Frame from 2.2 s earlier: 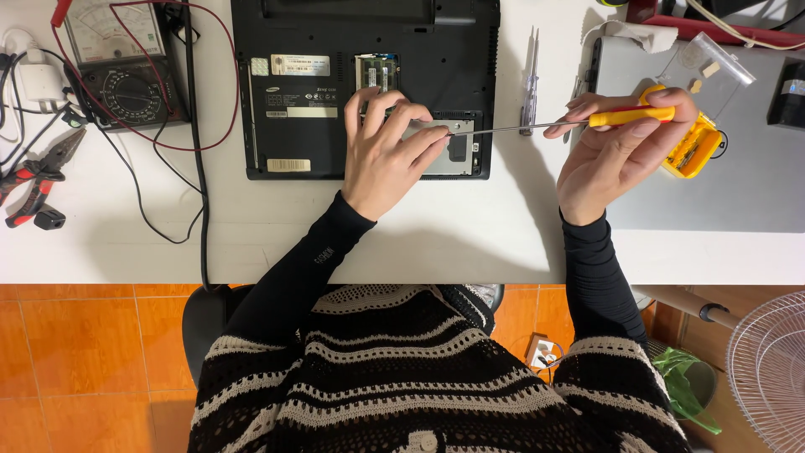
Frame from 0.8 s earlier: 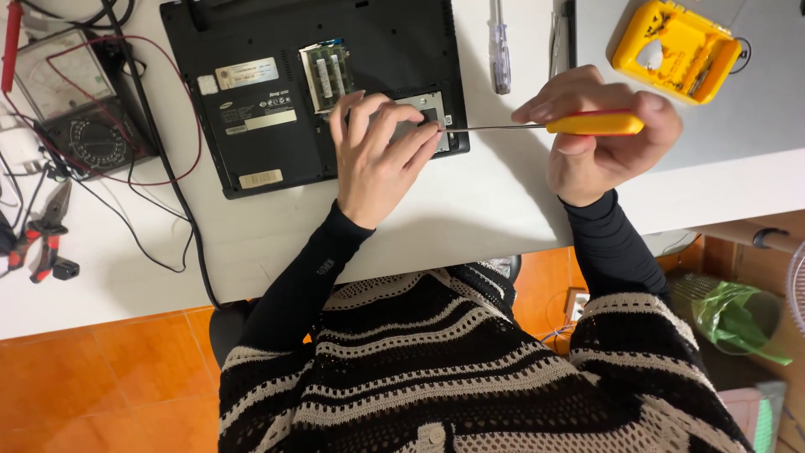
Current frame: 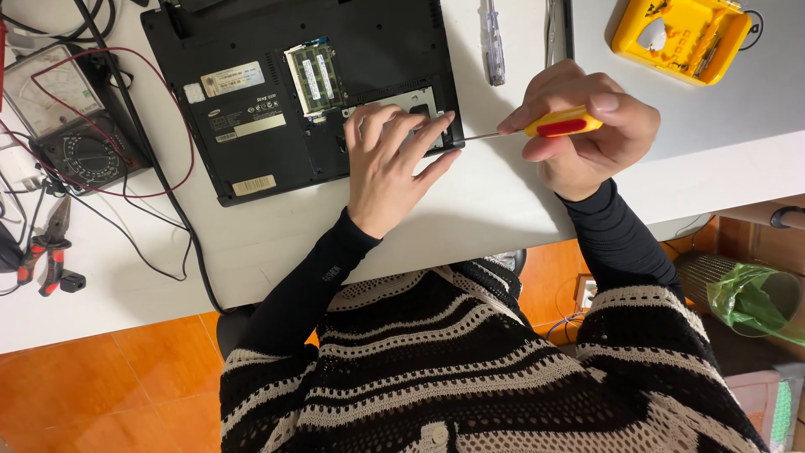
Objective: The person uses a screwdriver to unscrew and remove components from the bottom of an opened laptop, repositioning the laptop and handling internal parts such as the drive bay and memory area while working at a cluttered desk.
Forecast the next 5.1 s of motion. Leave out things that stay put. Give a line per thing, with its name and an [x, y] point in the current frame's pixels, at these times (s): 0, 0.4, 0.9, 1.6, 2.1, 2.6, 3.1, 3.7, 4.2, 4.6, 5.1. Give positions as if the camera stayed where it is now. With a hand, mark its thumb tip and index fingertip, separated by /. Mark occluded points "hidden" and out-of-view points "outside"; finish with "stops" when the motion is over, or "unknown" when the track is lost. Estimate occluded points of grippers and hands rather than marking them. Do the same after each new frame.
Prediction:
yellow and red screwdriver: [548, 126] [541, 125] [533, 127] [481, 133] [515, 119] [524, 145] [508, 122] [495, 144] [535, 161] [516, 177] [519, 196]
left hand: [455, 153]/[447, 118] [453, 155]/[445, 116] [456, 153]/[447, 111] [463, 162]/[452, 111] [455, 162]/[444, 116] [461, 161]/[443, 110] [457, 159]/[433, 108] [448, 173]/[426, 126] [455, 193]/[440, 150] [451, 187]/[432, 144] [453, 181]/[438, 140]
right hand: [536, 166]/[597, 102] [529, 161]/[586, 96] [512, 161]/[574, 103] [480, 131]/[483, 106] [515, 125]/[541, 88] [521, 155]/[546, 119] [511, 137]/[525, 99] [499, 142]/[504, 115] [541, 164]/[556, 134] [501, 176]/[535, 155] [514, 193]/[531, 179]

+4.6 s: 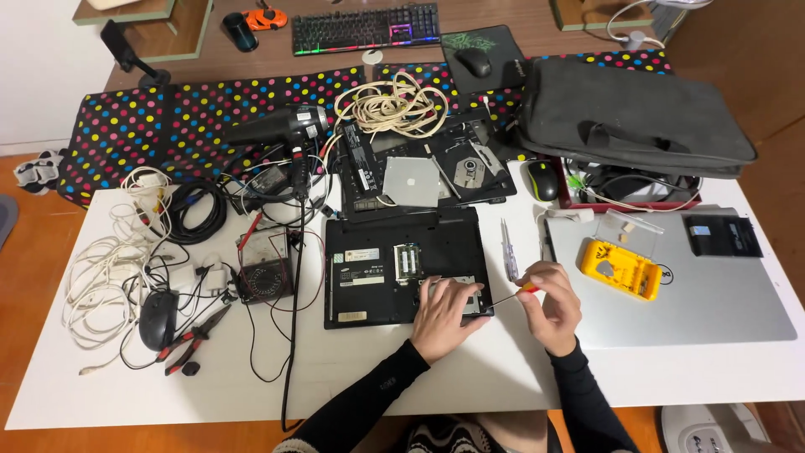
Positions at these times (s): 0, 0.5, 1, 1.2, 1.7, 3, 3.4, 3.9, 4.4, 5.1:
yellow and red screwdriver: [526, 289] [531, 307] [526, 307] [529, 309] [532, 304] [532, 308] [532, 312] [530, 318] [526, 316] [524, 313]
left hand: [488, 320]/[477, 286] [490, 323]/[480, 288] [485, 330]/[472, 292] [475, 334]/[464, 303] [449, 336]/[443, 319] [444, 332]/[426, 305] [446, 334]/[423, 303] [445, 333]/[434, 311] stops
right hand: [518, 292]/[533, 273] [528, 308]/[535, 294] [522, 310]/[526, 294] [522, 309]/[531, 296] [526, 307]/[532, 292] [526, 312]/[534, 298] [530, 315]/[536, 303] [523, 321]/[536, 313] [524, 318]/[535, 313] [526, 315]/[528, 313]

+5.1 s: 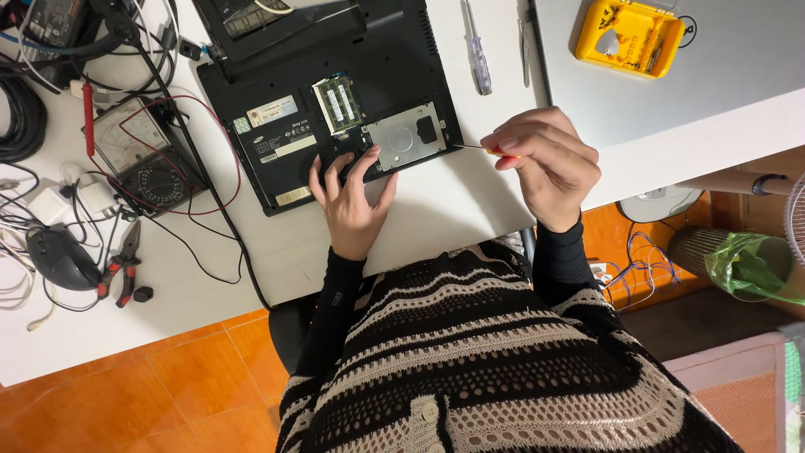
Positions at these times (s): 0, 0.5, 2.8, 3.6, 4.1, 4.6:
yellow and red screwdriver: [493, 151] [507, 144] hidden [603, 79] [639, 24] outside
left hand: [393, 172]/[371, 155] [395, 172]/[373, 153] [394, 177]/[384, 161] [392, 182]/[381, 166] [404, 177]/[384, 150] [426, 93]/[408, 59]
right hand: [496, 155]/[499, 146] [501, 149]/[510, 130] unknown

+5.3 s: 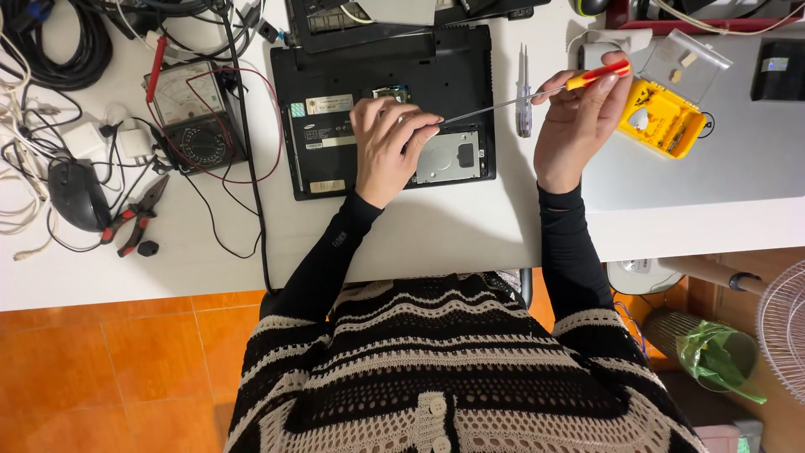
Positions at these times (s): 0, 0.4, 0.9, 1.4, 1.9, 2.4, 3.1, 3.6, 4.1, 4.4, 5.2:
yellow and red screwdriver: [581, 81] [584, 84] [582, 94] [525, 88] [409, 138] [380, 145] [384, 145] [384, 153] [384, 158] [383, 157] [436, 167]
left hand: [437, 130]/[431, 120] [439, 125]/[433, 117] [438, 122]/[435, 115] [431, 130]/[429, 123] [397, 164]/[391, 161] [398, 174]/[391, 171] [400, 181]/[386, 168] [400, 181]/[384, 169] [401, 181]/[385, 169] [401, 182]/[384, 170] [404, 183]/[385, 162]
right hand: [613, 79]/[598, 62] [617, 83]/[601, 66] [611, 94]/[610, 74] [549, 108]/[565, 55] [405, 158]/[412, 124] [376, 166]/[374, 133] [381, 166]/[377, 132] [382, 176]/[381, 143] [384, 181]/[378, 148] [384, 179]/[378, 149] [434, 175]/[430, 152]

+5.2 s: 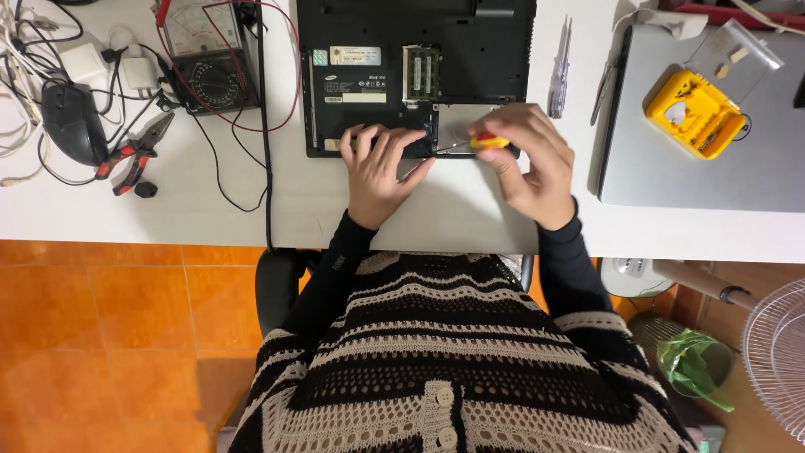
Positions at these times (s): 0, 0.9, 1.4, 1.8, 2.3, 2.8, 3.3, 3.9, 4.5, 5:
yellow and red screwdriver: [483, 141] [476, 170] [461, 178] [470, 170] [474, 171] [483, 167] [474, 170] [472, 164] [470, 165] [479, 163]
left hand: [432, 157]/[417, 131] [436, 161]/[407, 129] [434, 169]/[407, 135] [441, 168]/[411, 132] [432, 161]/[402, 124] stops
right hand: [478, 150]/[480, 124] [463, 179]/[472, 162] [462, 185]/[459, 172] [474, 175]/[475, 166] [468, 185]/[477, 173] [483, 173]/[485, 154] [465, 187]/[476, 170] [469, 181]/[478, 161] [470, 177]/[474, 159] [476, 178]/[479, 152]

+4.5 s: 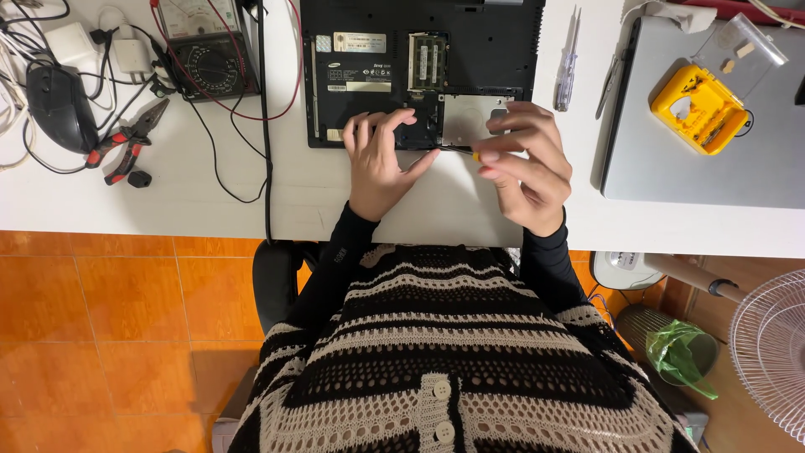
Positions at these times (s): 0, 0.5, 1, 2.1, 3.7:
yellow and red screwdriver: [478, 155] [488, 152] [471, 147] [473, 134] [541, 135]
left hand: [436, 150]/[407, 111] [435, 151]/[406, 113] [434, 150]/[406, 113] [434, 154]/[407, 115] [432, 159]/[441, 131]
right hand: [478, 166]/[482, 148] [485, 168]/[488, 141] [466, 155]/[470, 132] [461, 145]/[467, 119] [512, 130]/[529, 121]

